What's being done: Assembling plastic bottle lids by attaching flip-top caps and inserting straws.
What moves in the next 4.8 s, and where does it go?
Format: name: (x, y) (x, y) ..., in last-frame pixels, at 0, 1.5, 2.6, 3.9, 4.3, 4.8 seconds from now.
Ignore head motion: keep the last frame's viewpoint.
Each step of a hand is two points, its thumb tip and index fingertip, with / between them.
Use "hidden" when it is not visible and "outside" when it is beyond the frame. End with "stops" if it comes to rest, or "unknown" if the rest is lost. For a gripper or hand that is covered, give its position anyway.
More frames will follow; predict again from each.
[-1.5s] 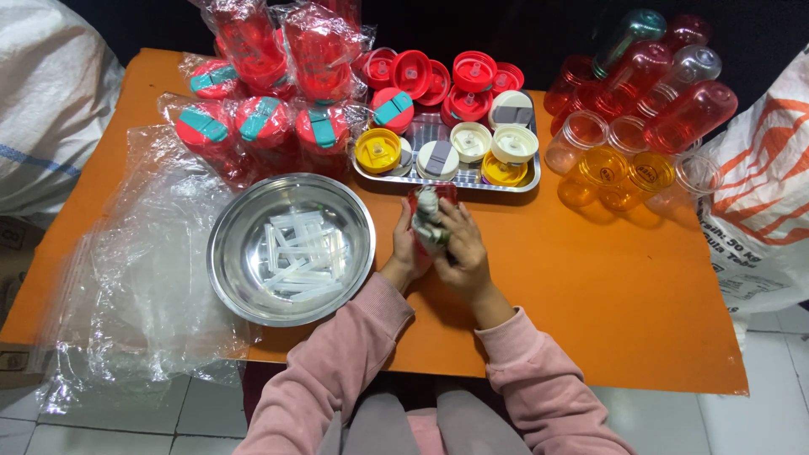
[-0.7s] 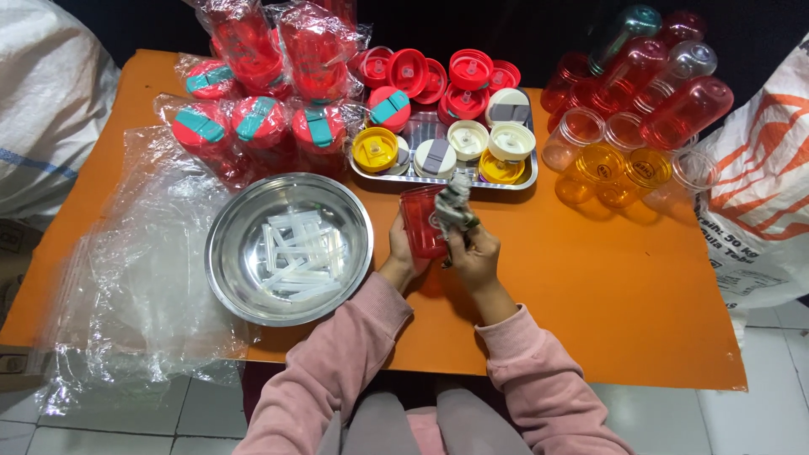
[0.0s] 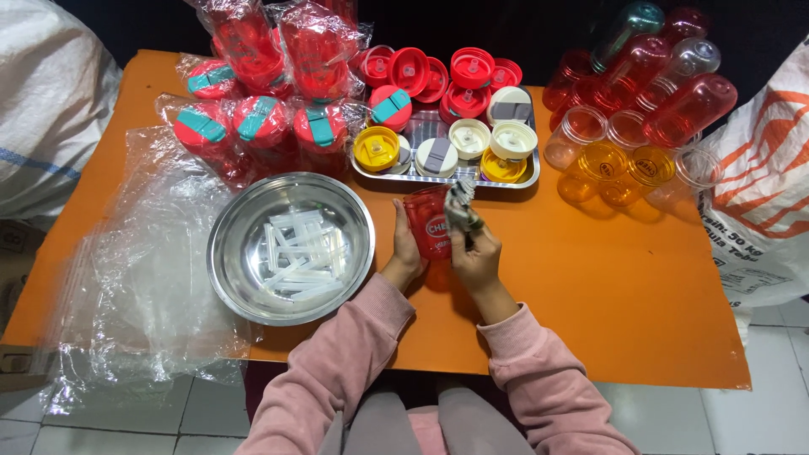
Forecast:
translucent red plastic bottle: (430, 224) (442, 228) stops
green and white patterned cloth: (463, 210) (476, 215) (509, 222) (488, 216) stops
left hand: (393, 198)/(436, 194) (408, 197)/(438, 204) (444, 207)/(443, 206) (424, 201)/(441, 198) stops
right hand: (456, 227)/(455, 217) (470, 208)/(463, 202) (468, 213)/(462, 207) stops

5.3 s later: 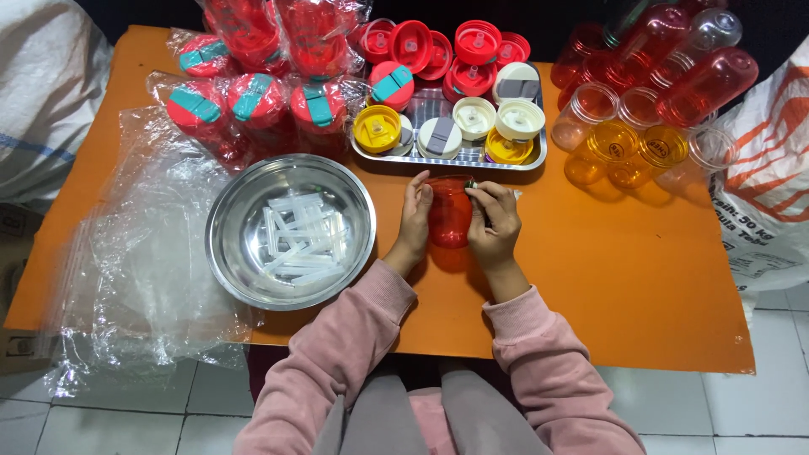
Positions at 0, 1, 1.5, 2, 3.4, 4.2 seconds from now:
left hand: (430, 189)/(436, 171) (425, 189)/(459, 180) (427, 190)/(458, 180) (443, 196)/(441, 183) (458, 205)/(435, 188) (448, 201)/(433, 179)

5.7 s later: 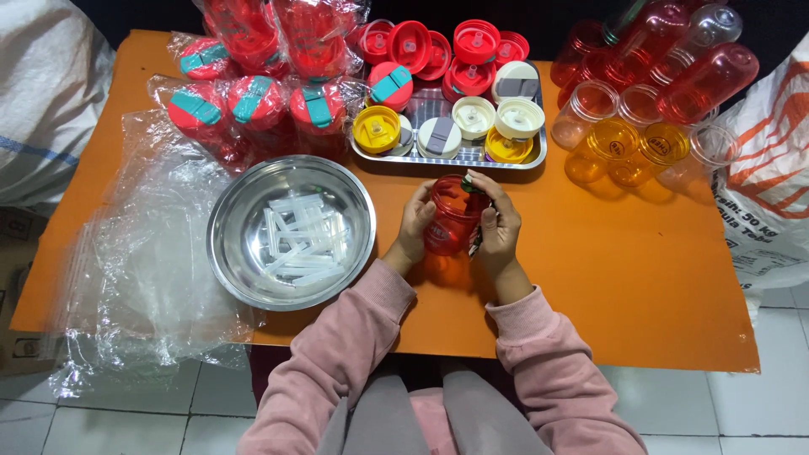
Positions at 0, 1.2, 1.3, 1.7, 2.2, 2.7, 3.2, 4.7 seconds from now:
translucent red plastic bottle: (451, 216) (451, 193) (451, 192) (432, 189) (444, 195) (422, 183) (427, 180) (434, 196)
green and white patterned cloth: (477, 227) (480, 223) (480, 222) (451, 246) (464, 205) (445, 226) (453, 227) (472, 214)
left hand: (433, 204)/(449, 181) (453, 209)/(434, 184) (452, 210)/(436, 185) (421, 183)/(436, 176) (420, 175)/(456, 178) (399, 173)/(430, 169) (414, 172)/(438, 174) (457, 229)/(404, 188)
right hand: (489, 210)/(471, 179) (458, 212)/(445, 192) (456, 211)/(445, 191) (444, 214)/(433, 191) (470, 207)/(461, 169) (455, 216)/(438, 183) (462, 212)/(452, 179) (491, 209)/(491, 173)

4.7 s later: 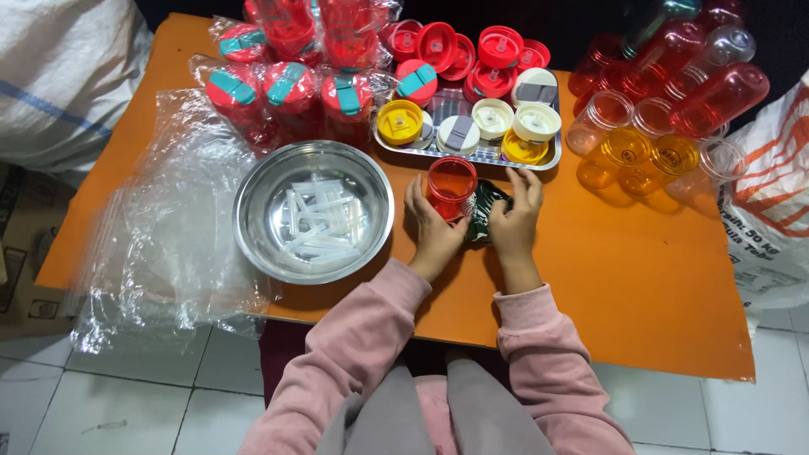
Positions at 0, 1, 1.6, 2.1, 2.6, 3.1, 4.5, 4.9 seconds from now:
green and white patterned cloth: (484, 210) (502, 218) (502, 218) (502, 218) (481, 220) (525, 183) (491, 223) (507, 215)
translucent white straw: hidden hidden (357, 216) (441, 191) (497, 166) (493, 181) (497, 193) (493, 209)
left hand: (469, 221)/(422, 177) (333, 252)/(325, 229) (336, 222)/(328, 204) (431, 208)/(442, 215) (483, 176)/(498, 196) (478, 191)/(497, 209) (476, 203)/(470, 227) (485, 202)/(477, 231)
right hand: (504, 204)/(507, 169) (337, 259)/(336, 218) (339, 206)/(333, 191) (469, 202)/(468, 149) (470, 229)/(487, 192) (528, 190)/(532, 160) (477, 210)/(480, 191) (514, 184)/(501, 190)

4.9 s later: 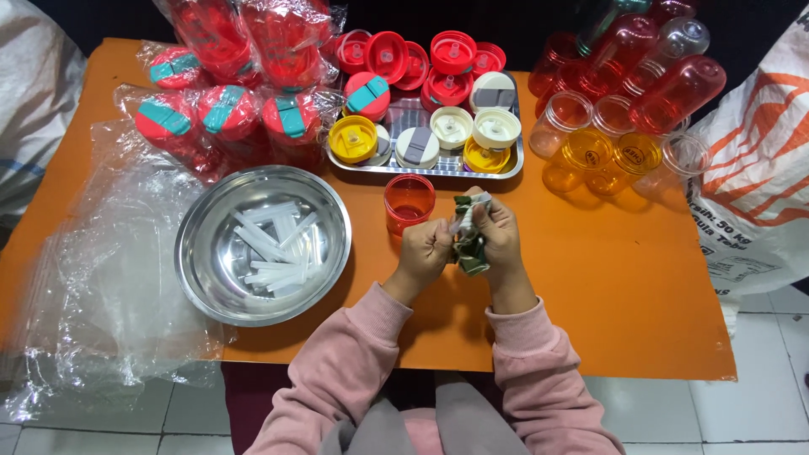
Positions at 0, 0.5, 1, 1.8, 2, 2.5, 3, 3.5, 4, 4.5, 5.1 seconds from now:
green and white patterned cloth: (469, 234) (469, 234) (447, 241) (459, 234) (458, 232) (447, 251) (494, 229) (451, 230) (448, 232) (472, 232) (483, 233)
translucent white straw: (455, 227) (449, 228) (429, 195) (471, 200) (469, 199) (472, 198) (474, 218) (428, 210) (405, 212) (432, 216) (463, 221)
left hand: (446, 221)/(441, 251) (431, 225)/(432, 249) (436, 219)/(431, 210) (450, 224)/(457, 218) (443, 220)/(451, 214) (453, 230)/(446, 226) (466, 229)/(465, 223) (426, 215)/(431, 208) (408, 217)/(429, 211) (458, 238)/(456, 247) (449, 223)/(455, 242)
right hand: (473, 201)/(462, 207) (479, 201)/(466, 207) (448, 210)/(446, 212) (460, 208)/(461, 209) (472, 206)/(462, 202) (460, 207)/(456, 209) (512, 185)/(485, 205) (472, 200)/(465, 203) (477, 197)/(459, 208) (497, 195)/(485, 207) (506, 196)/(488, 207)

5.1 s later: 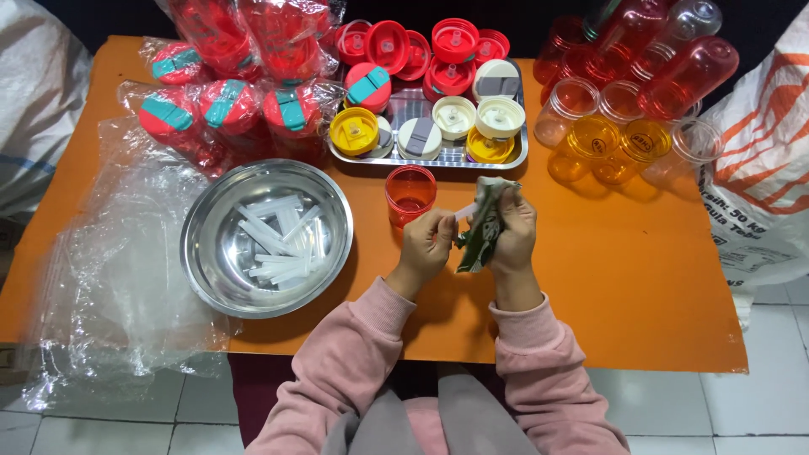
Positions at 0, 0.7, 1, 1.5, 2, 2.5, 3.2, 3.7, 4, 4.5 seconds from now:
translucent red plastic bottle: (411, 196) (411, 196) (411, 196) (411, 196) (411, 196) (411, 196) (411, 204) (428, 205) stops
green and white patterned cloth: (484, 224) (445, 261) (452, 227) (455, 236) (485, 225) (452, 217) (453, 242) (465, 241) stops
translucent white straw: (464, 212) (421, 211) (414, 204) hidden hidden hidden (429, 260) stops
left hand: (450, 215)/(456, 234) (426, 212)/(424, 219) (418, 209)/(409, 208) (453, 226)/(450, 212) (459, 233)/(474, 210) (455, 252)/(449, 234) (393, 180)/(388, 179) (399, 174)/(400, 180) (388, 147)/(394, 142) (393, 149)/(397, 142)
right hand: (507, 186)/(489, 198) (439, 220)/(441, 245) (471, 196)/(463, 214) (458, 205)/(459, 217) (485, 185)/(481, 200) (452, 218)/(450, 199) (455, 216)/(446, 191) (470, 206)/(462, 190) (462, 155)/(457, 152) (402, 111)/(399, 100)

